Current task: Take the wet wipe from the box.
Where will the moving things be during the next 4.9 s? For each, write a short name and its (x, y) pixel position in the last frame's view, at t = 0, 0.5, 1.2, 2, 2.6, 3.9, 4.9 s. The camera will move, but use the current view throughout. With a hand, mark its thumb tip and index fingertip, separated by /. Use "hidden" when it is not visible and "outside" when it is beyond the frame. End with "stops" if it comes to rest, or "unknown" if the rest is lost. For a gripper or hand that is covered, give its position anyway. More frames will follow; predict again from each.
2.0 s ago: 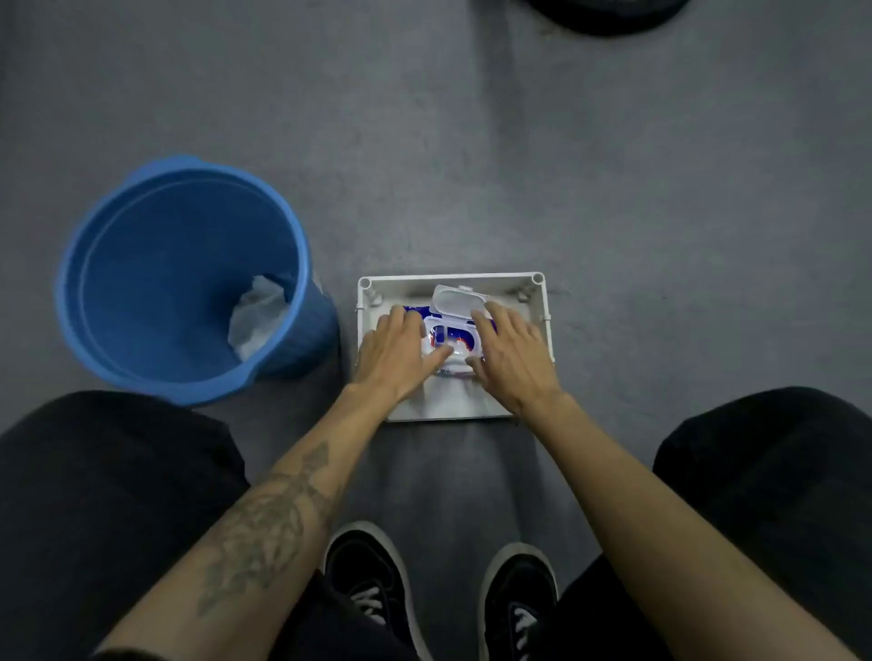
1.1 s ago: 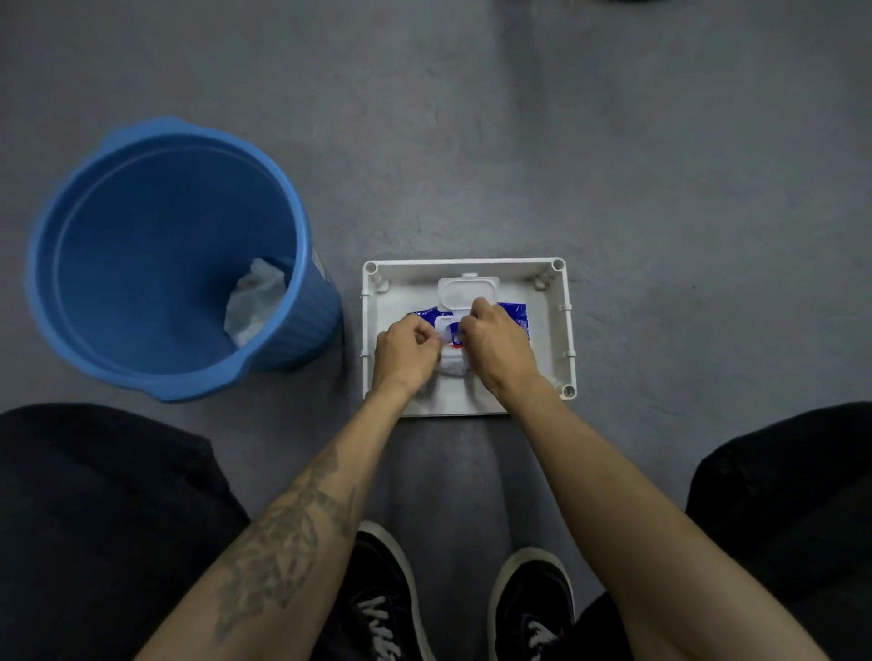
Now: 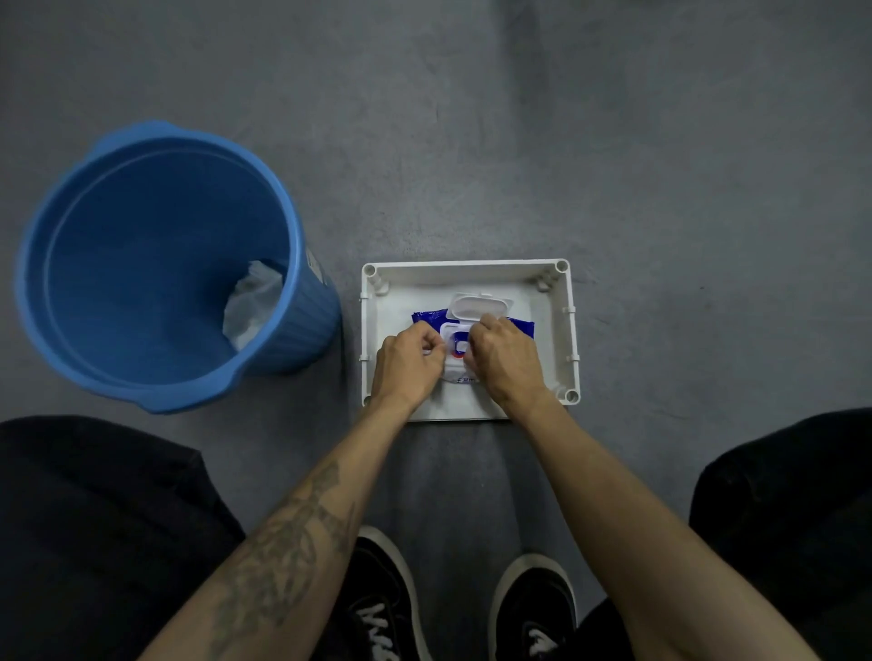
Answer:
left hand: (445, 342)/(440, 349) (438, 341)/(437, 345) (439, 341)/(438, 344) (442, 342)/(442, 346) (445, 345)/(445, 347) (459, 352)/(456, 353) (444, 356)/(445, 359)
right hand: (476, 349)/(481, 350) (482, 342)/(487, 343) (490, 341)/(488, 341) (494, 336)/(498, 336) (478, 350)/(486, 342) (465, 349)/(470, 353) (544, 314)/(531, 308)

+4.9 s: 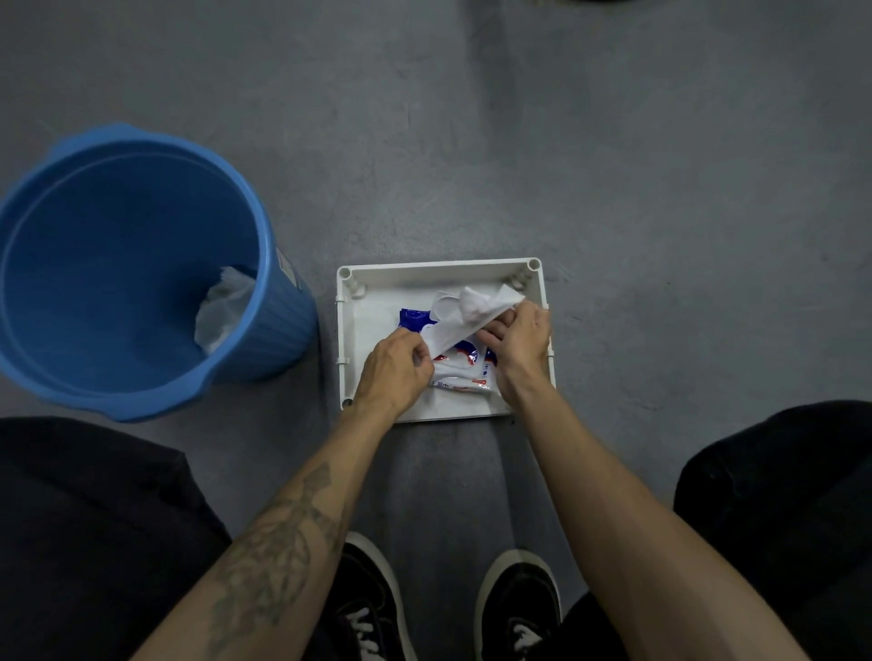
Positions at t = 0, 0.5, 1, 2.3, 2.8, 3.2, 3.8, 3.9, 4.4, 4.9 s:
white wet wipe: (467, 318) (462, 320) (440, 341) (438, 332) (433, 328) (431, 330) (530, 286) (612, 230) hidden hidden
left hand: (422, 357)/(422, 360) (434, 311)/(419, 314) (426, 314)/(434, 318) (388, 293)/(405, 302) (378, 335)/(390, 301) (381, 314)/(388, 294) (431, 307)/(395, 235) (472, 273)/(417, 165) unknown
right hand: (518, 312)/(505, 307) (492, 315)/(479, 315) (440, 312)/(442, 323) (470, 301)/(477, 308) (470, 304)/(460, 314) (452, 306)/(446, 310) (574, 279)/(536, 284) (681, 223)/(615, 197) unknown

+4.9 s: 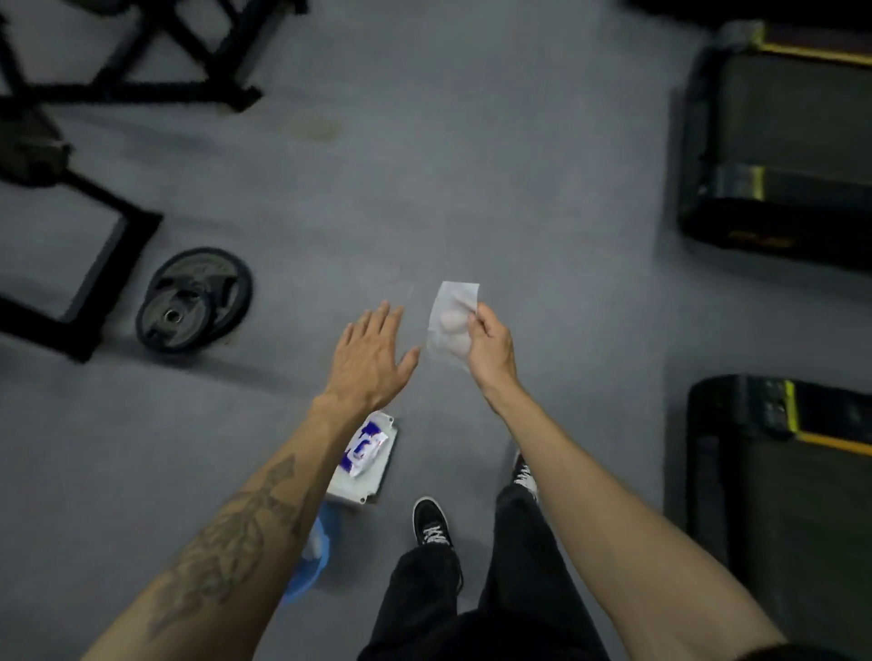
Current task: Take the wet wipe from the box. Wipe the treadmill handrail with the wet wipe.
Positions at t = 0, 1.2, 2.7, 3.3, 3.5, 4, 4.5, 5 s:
white wet wipe: (452, 322) outside hidden hidden hidden hidden hidden hidden
left hand: (414, 346)/(396, 305) outside unknown
right hand: (471, 322)/(457, 312) outside unknown

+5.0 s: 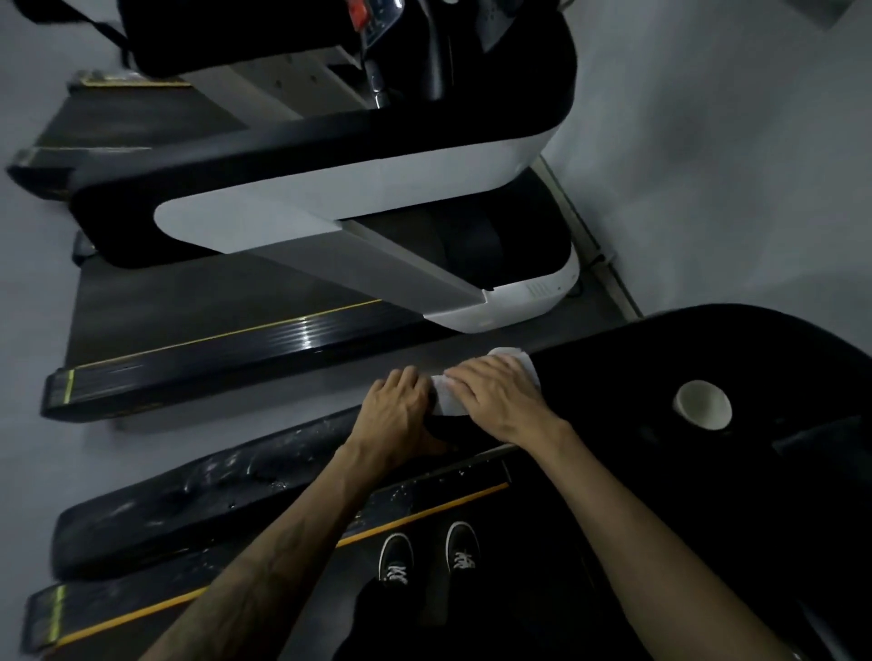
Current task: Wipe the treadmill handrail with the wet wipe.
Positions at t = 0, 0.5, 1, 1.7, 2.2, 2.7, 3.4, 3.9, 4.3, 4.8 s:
white wet wipe: (485, 382) (491, 379) (492, 383) (483, 399) (496, 396) (509, 400) (487, 410) (492, 423) (495, 424) (485, 429)
left hand: (455, 440)/(428, 382) (452, 436)/(423, 370) (446, 438)/(415, 381) (444, 442)/(410, 375) (436, 446)/(407, 381) (439, 441)/(408, 376) (439, 445)/(410, 377) (439, 444)/(409, 375) (434, 447)/(409, 377) (434, 449)/(409, 378)
right hand: (452, 377)/(451, 374) (461, 375)/(461, 375) (460, 387)/(463, 368) (456, 409)/(449, 376) (472, 402)/(469, 369) (487, 411)/(489, 375) (466, 428)/(466, 388) (472, 443)/(490, 401) (471, 433)/(495, 399) (453, 446)/(484, 412)

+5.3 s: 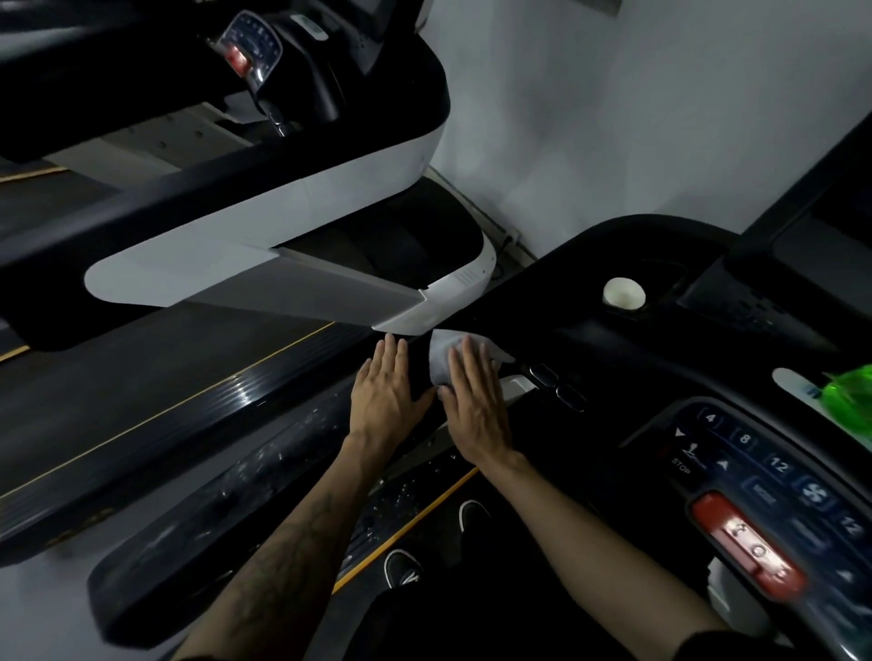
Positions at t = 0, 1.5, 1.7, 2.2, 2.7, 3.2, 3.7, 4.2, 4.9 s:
white wet wipe: (466, 358) (470, 353) (444, 364) (451, 352) (450, 355) (437, 356) (432, 358) (429, 351) (423, 354)
left hand: (436, 383)/(396, 335) (427, 387)/(389, 339) (414, 395)/(375, 348) (411, 396)/(367, 354) (414, 395)/(367, 354) (413, 395)/(367, 355) (413, 395)/(366, 355) (407, 399)/(363, 358) (389, 395)/(343, 375)
right hand: (445, 384)/(458, 349) (450, 384)/(448, 346) (427, 385)/(412, 354) (437, 369)/(424, 340) (430, 381)/(424, 347) (417, 386)/(412, 350) (411, 379)/(395, 356) (401, 359)/(393, 346) (394, 353)/(390, 351)

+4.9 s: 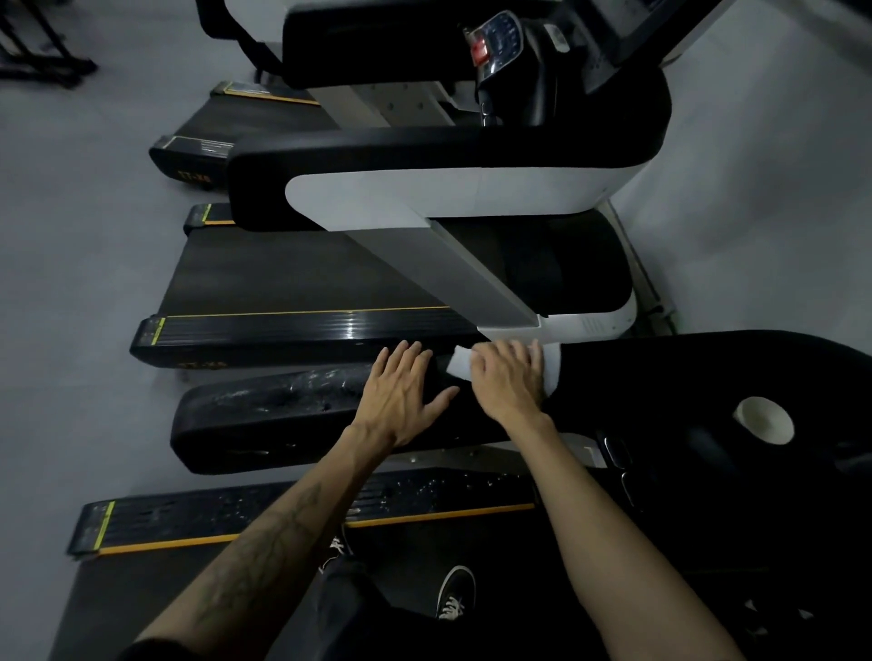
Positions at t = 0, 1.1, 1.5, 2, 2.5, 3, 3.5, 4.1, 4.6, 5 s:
white wet wipe: (505, 367) (477, 374) (471, 375) (474, 379) (479, 390) (484, 383) (481, 386) (455, 383) (440, 388) (448, 383)
left hand: (454, 385)/(426, 347) (428, 378)/(413, 352) (425, 381)/(413, 354) (426, 384)/(412, 349) (423, 384)/(412, 350) (424, 381)/(411, 348) (380, 381)/(371, 357) stops
right hand: (479, 351)/(477, 349) (459, 369)/(450, 353) (444, 385)/(436, 357) (451, 394)/(447, 362) (466, 410)/(458, 372) (465, 411)/(461, 372) (459, 411)/(458, 371) (409, 411)/(431, 365) (396, 423)/(408, 373) (408, 413)/(419, 369)

